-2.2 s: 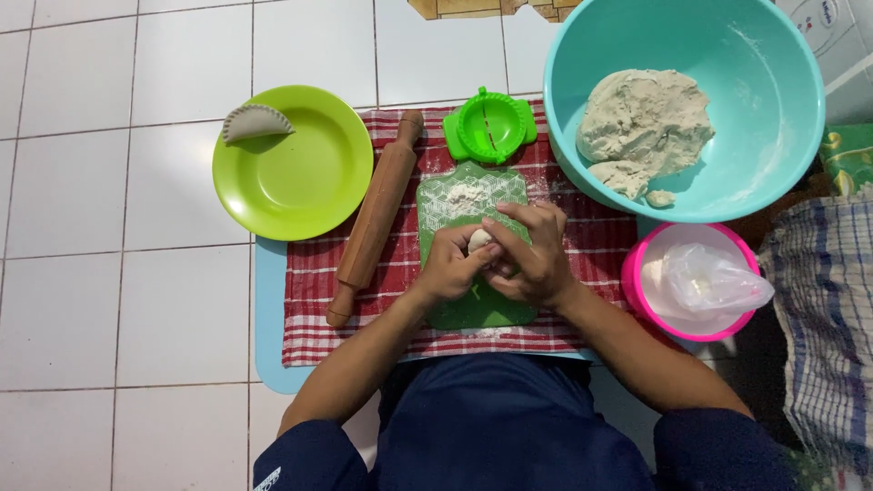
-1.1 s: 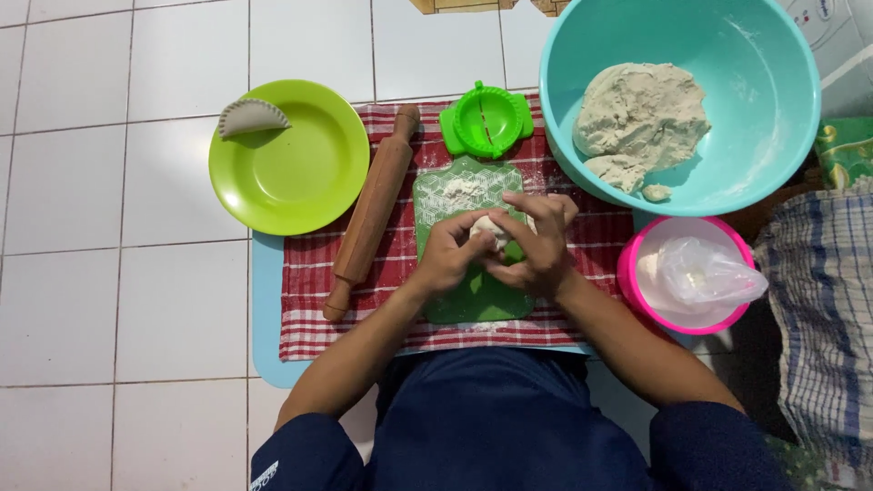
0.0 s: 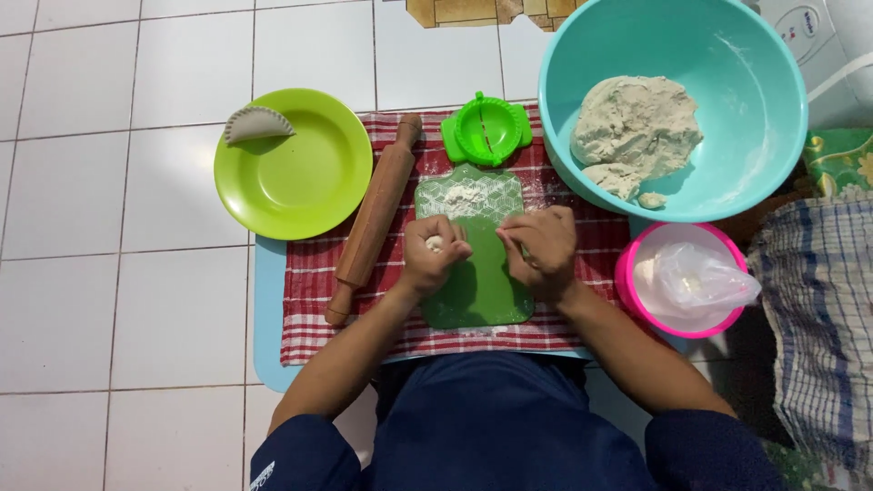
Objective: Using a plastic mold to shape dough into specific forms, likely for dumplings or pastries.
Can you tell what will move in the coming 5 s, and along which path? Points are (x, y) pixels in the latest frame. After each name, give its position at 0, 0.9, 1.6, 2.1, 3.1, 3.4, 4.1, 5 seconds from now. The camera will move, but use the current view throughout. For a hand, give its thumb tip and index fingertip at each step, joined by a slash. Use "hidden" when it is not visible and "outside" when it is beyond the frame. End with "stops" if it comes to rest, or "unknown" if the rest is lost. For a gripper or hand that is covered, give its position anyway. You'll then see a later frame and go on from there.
small white dough ball: (435, 244) (437, 242) (447, 234) (435, 243) (447, 243) (450, 244) (481, 246) (478, 247)
left hand: (473, 243)/(448, 254) (465, 230)/(453, 253) (455, 220)/(464, 215) (467, 229)/(449, 256) (472, 233)/(470, 244) (475, 239)/(464, 248) (502, 265)/(497, 223) (486, 236)/(491, 229)
right hand: (497, 228)/(504, 239) (502, 220)/(500, 219) (511, 216)/(514, 220) (516, 210)/(510, 207) (505, 218)/(501, 207) (495, 241)/(488, 227) (483, 260)/(480, 229) (475, 246)/(481, 223)

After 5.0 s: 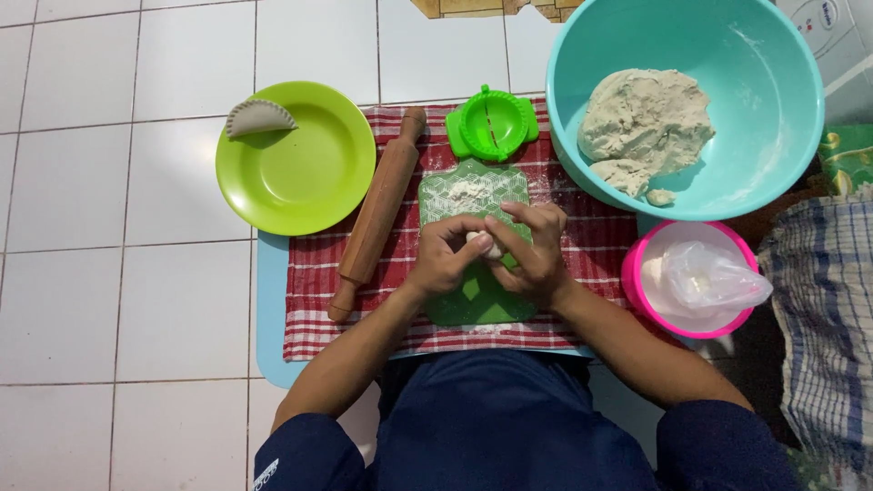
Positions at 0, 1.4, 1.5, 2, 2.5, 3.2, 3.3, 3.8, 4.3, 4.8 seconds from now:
small white dough ball: (483, 244) (478, 241) (474, 244) (463, 239) (471, 252) (486, 242) (485, 240) (486, 247) (490, 240) (475, 229)
left hand: (491, 233)/(497, 226) (503, 262)/(488, 226) (502, 257)/(488, 228) (489, 234)/(487, 219) (479, 231)/(474, 195) (498, 242)/(504, 218) (495, 240)/(502, 217) (508, 259)/(506, 221) (504, 253)/(502, 215) (489, 234)/(486, 201)
right hand: (480, 244)/(487, 220) (487, 252)/(489, 235) (489, 250)/(486, 236) (474, 265)/(490, 228) (478, 266)/(491, 224) (482, 246)/(489, 223) (483, 245)/(485, 218) (488, 257)/(485, 236) (489, 250)/(494, 233) (476, 255)/(486, 221)

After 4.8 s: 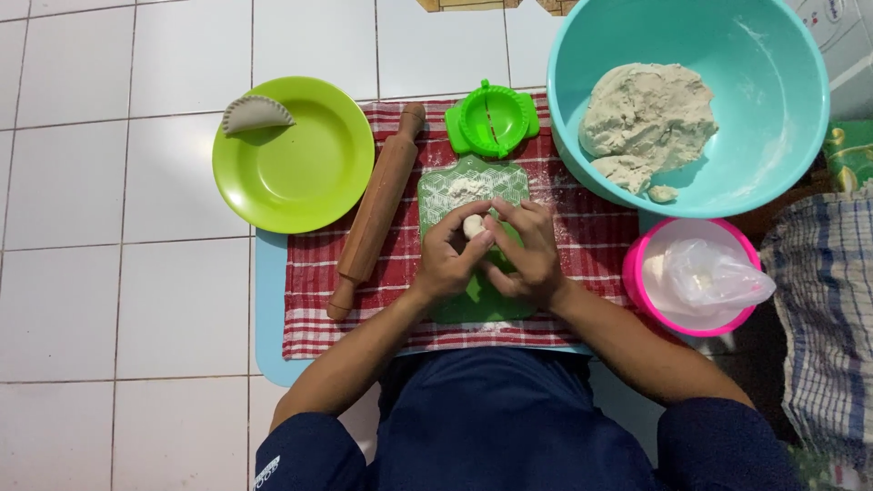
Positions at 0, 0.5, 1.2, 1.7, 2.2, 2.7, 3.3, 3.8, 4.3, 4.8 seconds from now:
small white dough ball: (475, 226) (447, 230) (464, 226) (478, 243) (485, 237) (487, 236) (481, 233) (470, 235) (452, 250) (458, 240)
left hand: (489, 232)/(486, 198) (470, 215)/(474, 215) (473, 220)/(468, 195) (496, 251)/(482, 201) (498, 241)/(502, 228) (493, 237)/(506, 219) (493, 233)/(498, 222) (495, 236)/(499, 218) (465, 230)/(460, 255) (454, 203)/(464, 218)

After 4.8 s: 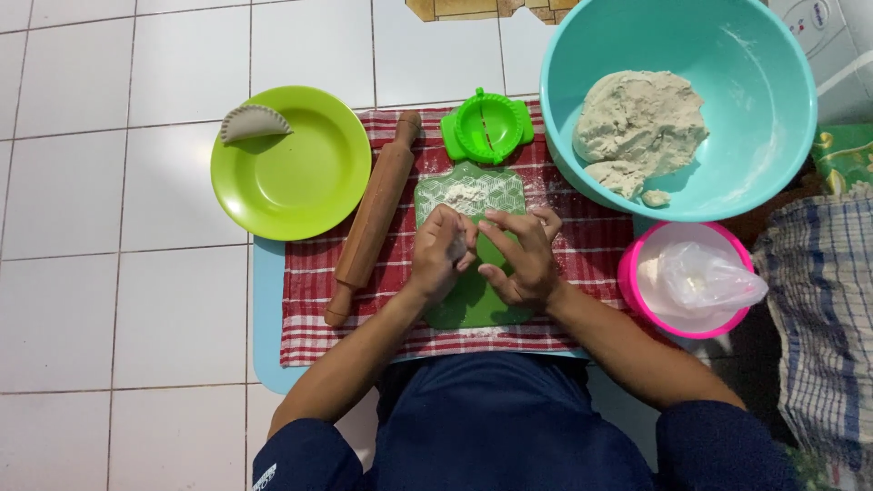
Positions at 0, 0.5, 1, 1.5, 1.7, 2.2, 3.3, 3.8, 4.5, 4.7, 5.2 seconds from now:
small white dough ball: (454, 245) (453, 250) (457, 248) (454, 243) (453, 241) (466, 247) (473, 246) stops
left hand: (449, 210)/(460, 224) (455, 216)/(460, 229) (464, 216)/(462, 223) (471, 230)/(454, 262) (471, 224)/(472, 211) (468, 216)/(479, 227) (491, 241)/(490, 231) (502, 256)/(501, 221) (497, 250)/(502, 235) (490, 244)/(498, 237) (498, 253)/(499, 231)
right hand: (477, 269)/(480, 225) (485, 264)/(489, 220) (489, 258)/(493, 216) (488, 258)/(491, 217) (490, 257)/(492, 215) (476, 273)/(484, 224) (474, 257)/(476, 229) (485, 256)/(483, 240) stops

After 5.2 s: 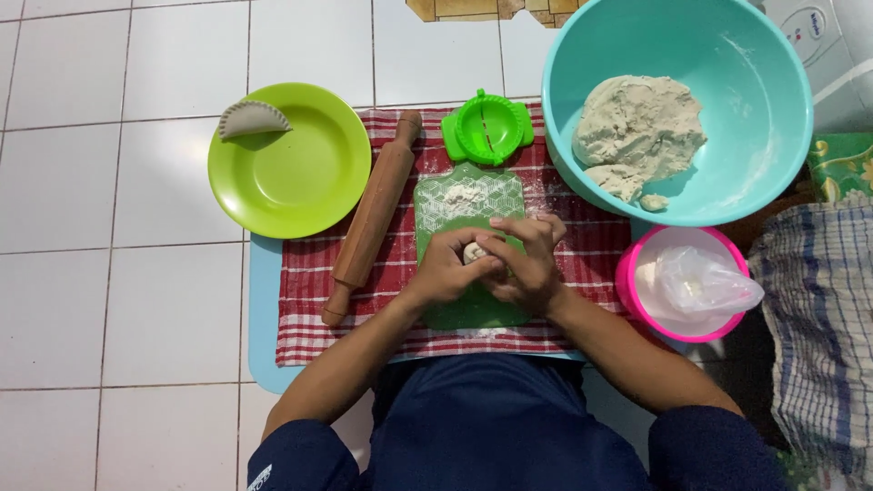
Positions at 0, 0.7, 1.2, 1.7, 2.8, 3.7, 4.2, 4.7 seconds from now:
small white dough ball: (475, 254) (477, 236) (483, 243) (479, 252) (476, 248) (482, 255) (458, 228) (465, 221)
left hand: (498, 255)/(499, 233) (497, 245)/(499, 229) (504, 269)/(500, 221) (501, 265)/(497, 226) (497, 257)/(497, 225) (486, 213)/(506, 226) (503, 243)/(478, 202) (466, 198)/(466, 179)
right hand: (483, 256)/(480, 240) (480, 250)/(480, 218) (482, 257)/(482, 224) (486, 260)/(484, 240) (484, 254)/(484, 238) (471, 258)/(482, 244) (464, 248)/(473, 222) (498, 224)/(507, 200)

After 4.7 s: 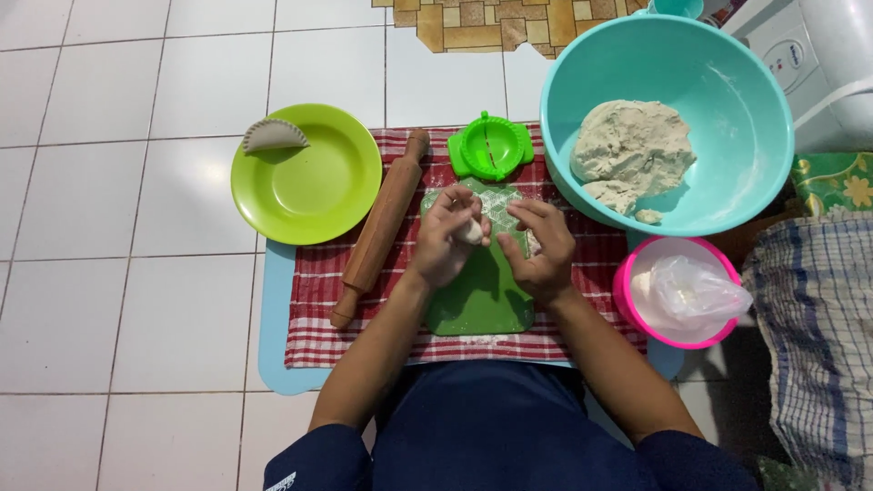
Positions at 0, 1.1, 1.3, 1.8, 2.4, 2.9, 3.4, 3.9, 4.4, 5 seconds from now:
small white dough ball: (468, 230) (489, 223) (487, 220) (467, 228) (451, 234) (466, 230) (462, 230) (458, 231) (462, 232) (470, 239)
left hand: (470, 209)/(469, 191) (510, 242)/(484, 197) (494, 228)/(485, 204) (489, 223)/(480, 209) (476, 213)/(475, 226) (457, 201)/(470, 206) (467, 209)/(462, 235) (485, 216)/(483, 209) (492, 214)/(490, 213) (501, 226)/(505, 220)
right hand: (499, 232)/(508, 210) (497, 234)/(495, 225) (487, 239)/(501, 217) (480, 255)/(499, 216) (499, 246)/(503, 214) (509, 220)/(513, 220) (519, 209)/(524, 218) (530, 200)/(536, 206) (529, 206)/(524, 213) (508, 220)/(507, 228)

